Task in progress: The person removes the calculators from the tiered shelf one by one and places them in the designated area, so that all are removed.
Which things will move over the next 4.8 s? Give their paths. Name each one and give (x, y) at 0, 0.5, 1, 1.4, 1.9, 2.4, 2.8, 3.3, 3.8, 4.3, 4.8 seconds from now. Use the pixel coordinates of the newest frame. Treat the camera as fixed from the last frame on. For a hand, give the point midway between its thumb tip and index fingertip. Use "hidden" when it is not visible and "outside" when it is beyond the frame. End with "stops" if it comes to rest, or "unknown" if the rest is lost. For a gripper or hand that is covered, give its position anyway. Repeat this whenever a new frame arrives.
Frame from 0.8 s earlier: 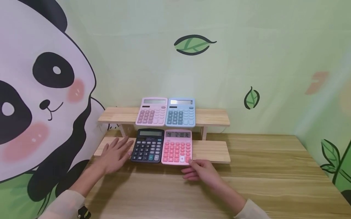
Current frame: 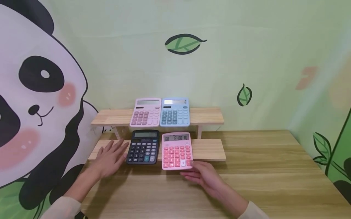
pink calculator with coral keys: (177, 151) (177, 152) (194, 153) (222, 144) (249, 126) (249, 130) (245, 138) (243, 142) (240, 143) (241, 145) (241, 146)
right hand: (185, 158) (185, 156) (199, 156) (228, 148) (252, 133) (252, 135) (248, 141) (248, 143) (246, 143) (248, 147) (247, 148)

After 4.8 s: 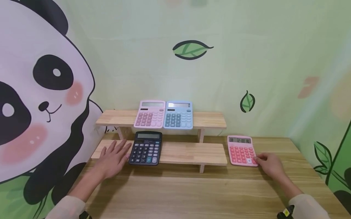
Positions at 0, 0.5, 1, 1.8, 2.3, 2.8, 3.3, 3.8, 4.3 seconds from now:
light blue calculator: (179, 115) (179, 115) (179, 115) (179, 115) (181, 118) (183, 121) (182, 123) (197, 124) (245, 122)
right hand: (248, 154) (251, 150) (218, 137) (185, 126) (187, 129) (190, 129) (191, 127) (206, 127) (249, 125)

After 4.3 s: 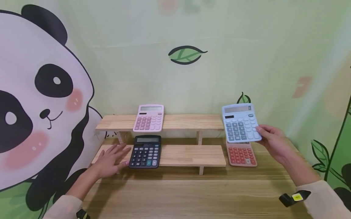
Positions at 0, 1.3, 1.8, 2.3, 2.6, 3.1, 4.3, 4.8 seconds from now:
light blue calculator: (241, 123) (270, 150) (271, 153) stops
right hand: (245, 125) (276, 148) (277, 150) (275, 152) (273, 151) (274, 148) (177, 129) (160, 131)

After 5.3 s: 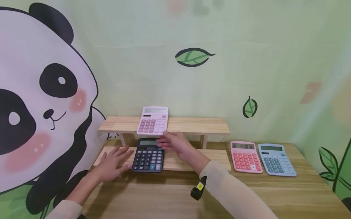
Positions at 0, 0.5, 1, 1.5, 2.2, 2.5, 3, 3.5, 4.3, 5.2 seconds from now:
pale pink calculator: (153, 120) (159, 124) (162, 126) (162, 126) (165, 130) (171, 135) (221, 144) (262, 169) (256, 181) (256, 183)
right hand: (162, 132) (168, 136) (170, 136) (170, 132) (172, 132) (179, 136) (225, 144) (263, 168) (259, 178) (259, 183)

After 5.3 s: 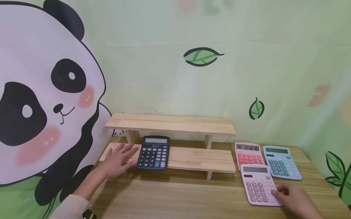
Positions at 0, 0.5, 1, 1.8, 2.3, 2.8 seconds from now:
black calculator: (154, 153) (154, 153) (154, 153) (156, 155) (158, 162) (158, 162)
right hand: (263, 185) (229, 169) (175, 165) (163, 169) (166, 172) (164, 164)

